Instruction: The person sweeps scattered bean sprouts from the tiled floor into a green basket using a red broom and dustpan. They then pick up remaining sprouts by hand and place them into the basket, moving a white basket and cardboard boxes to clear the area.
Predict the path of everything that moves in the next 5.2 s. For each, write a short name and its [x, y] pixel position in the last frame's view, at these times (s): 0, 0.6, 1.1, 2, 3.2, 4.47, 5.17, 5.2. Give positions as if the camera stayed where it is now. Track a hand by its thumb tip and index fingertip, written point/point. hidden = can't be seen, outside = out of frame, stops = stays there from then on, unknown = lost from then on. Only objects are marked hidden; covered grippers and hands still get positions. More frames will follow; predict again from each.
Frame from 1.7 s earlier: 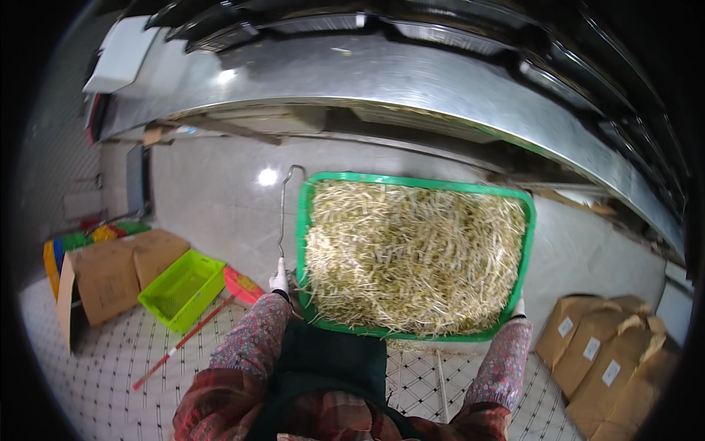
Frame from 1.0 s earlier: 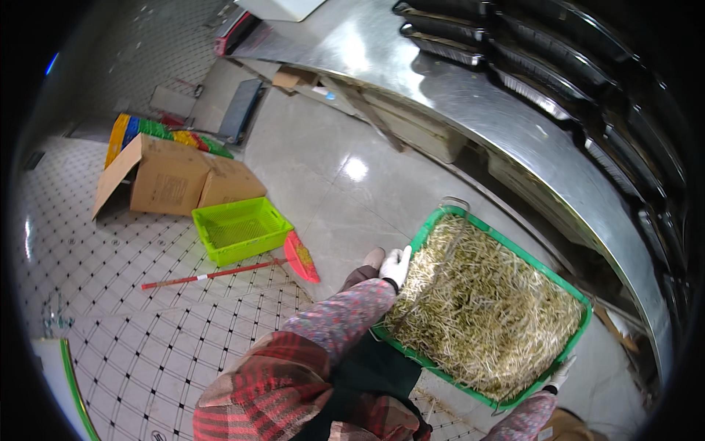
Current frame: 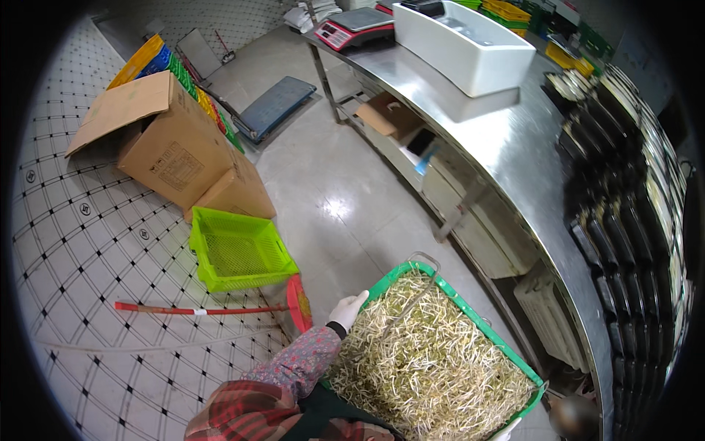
green basket of bean sprouts: [435, 358] [352, 290] [353, 316] [372, 230] stops
white plastic basket with metal handles: hidden [486, 414] [486, 414] outside hidden outside [368, 335] [370, 334]
left hand: [367, 292]/[367, 303] [279, 225]/[282, 228] [286, 236]/[288, 243] [264, 220]/[266, 217] outside [262, 398]/[245, 355] [252, 207]/[244, 202] [263, 205]/[259, 202]
right hand: [517, 412]/[513, 414] [473, 337]/[459, 340] [473, 344]/[456, 352] [443, 433]/outside unknown

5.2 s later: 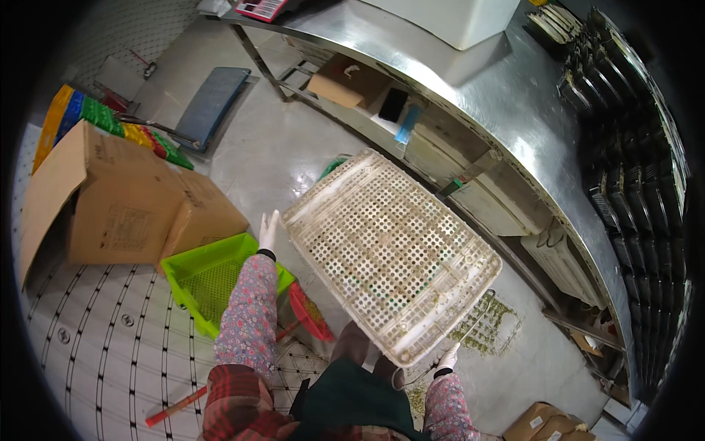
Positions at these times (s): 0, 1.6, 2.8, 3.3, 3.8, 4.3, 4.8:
white plastic basket with metal handles: [389, 256] [480, 306] [487, 338] [536, 340] [540, 348] [517, 314] [477, 260]
left hand: [279, 212]/[268, 212] [408, 257]/[416, 257] [366, 247]/[368, 248] [435, 243]/[433, 242] [543, 327]/[549, 319] [549, 291]/[541, 289] [524, 232]/[516, 230]
right hand: [463, 339]/[445, 347] [510, 401]/[499, 401] [499, 364]/[490, 365] [536, 368]/[532, 370] [551, 325]/[545, 314] [433, 362]/[431, 366] [282, 340]/[276, 350]

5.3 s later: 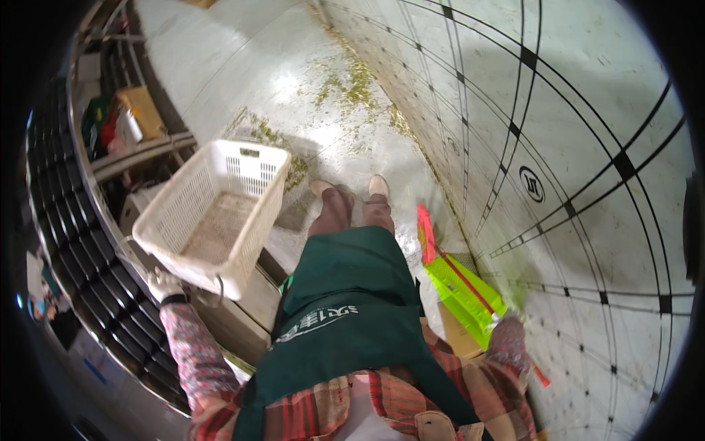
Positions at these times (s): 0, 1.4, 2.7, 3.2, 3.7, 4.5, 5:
white plastic basket with metal handles: [215, 218] [150, 200] [144, 132] [119, 101] [102, 70] [106, 61] [106, 56]
red broom: [463, 281] [219, 50] [213, 2] [208, 2] [204, 7] outside outside
left hand: [147, 272]/[154, 270] [146, 238]/[150, 239] [115, 190]/[120, 190] [89, 154]/[92, 153] [56, 129]/[60, 128] [77, 91]/[80, 91] [78, 90]/[81, 90]
right hand: [488, 327]/[504, 320] [320, 102]/[330, 104] [257, 12]/[262, 12] [384, 88]/[393, 91] [246, 27]/[253, 28] [240, 23]/[251, 24] [234, 42]/[251, 43]

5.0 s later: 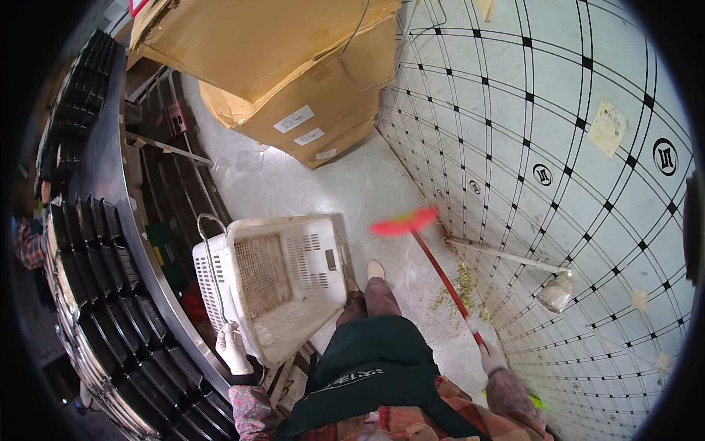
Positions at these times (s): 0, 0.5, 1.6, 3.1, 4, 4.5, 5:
white plastic basket with metal handles: [271, 282] [278, 281] [288, 268] [365, 151] [359, 175] stops
red broom: [436, 268] [436, 269] [472, 335] [465, 307] [440, 228] [355, 148] [355, 148]
left hand: [226, 325]/[234, 326] [227, 321]/[235, 323] [272, 303]/[271, 305] [397, 165]/[393, 160] [275, 266]/[274, 261] [237, 235]/[234, 236] [224, 179]/[212, 182]
right hand: [481, 346]/[483, 341] [472, 333]/[475, 331] [497, 386]/[500, 386] [490, 313]/[493, 311] [497, 200]/[500, 186] [280, 196]/[284, 187] [249, 169]/[260, 151]

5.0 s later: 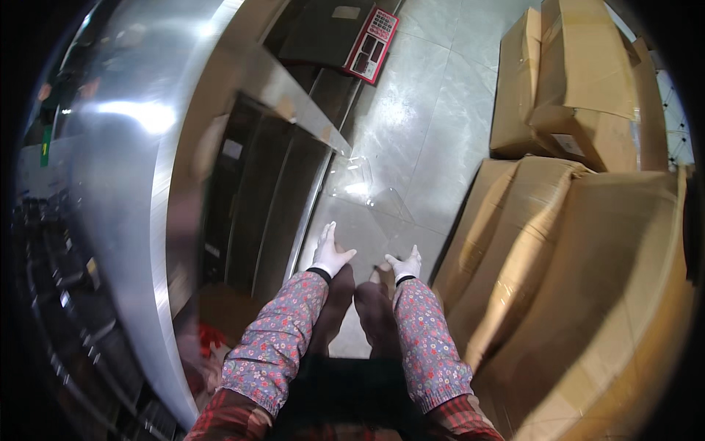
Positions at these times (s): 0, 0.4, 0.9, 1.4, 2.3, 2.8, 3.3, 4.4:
red broom: outside outside outside outside outside outside outside [466, 415]
clear plastic lid: [369, 196] [368, 192] [381, 209] [446, 127] hidden hidden hidden hidden
left hand: [353, 250]/[332, 222] [352, 184]/[331, 155] [352, 200]/[356, 201] [341, 200]/[351, 198] [375, 307]/[378, 305] [403, 295]/[401, 285] [375, 352]/[372, 339] [547, 422]/[551, 402]
right hand: [387, 258]/[418, 246] [387, 224]/[412, 201] [402, 216]/[404, 220] [469, 143]/[470, 152] [413, 306]/[409, 302] [437, 373]/[435, 370] [388, 407]/[393, 398] [289, 438]/[287, 431]

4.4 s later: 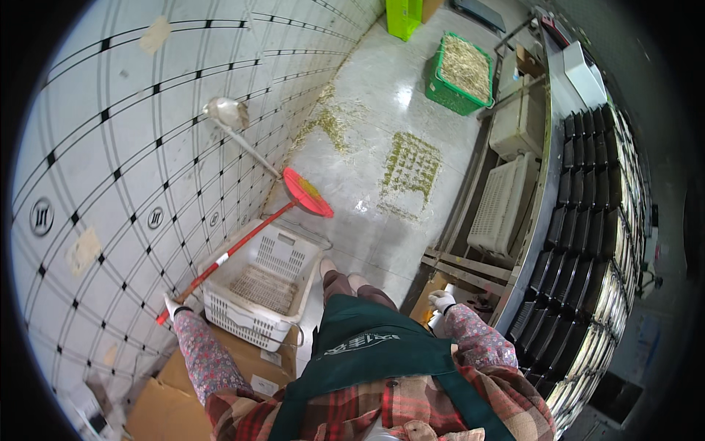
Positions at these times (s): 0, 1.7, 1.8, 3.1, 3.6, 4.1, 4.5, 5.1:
red broom: [245, 240] [408, 145] [405, 147] [391, 107] [449, 126] [446, 72] [449, 81] [415, 26]
left hand: [165, 292]/[175, 302] [385, 64]/[375, 104] [352, 65]/[348, 103] [362, 20]/[349, 30] [408, 70]/[408, 78] outside/[457, 8] [437, 35]/[440, 44] outside
right hand: [428, 296]/[428, 296] [362, 147]/[365, 147] [365, 149]/[368, 151] [349, 104]/[351, 106] [422, 135]/[423, 138] [404, 82]/[405, 82] [423, 99]/[423, 100] [384, 48]/[387, 48]

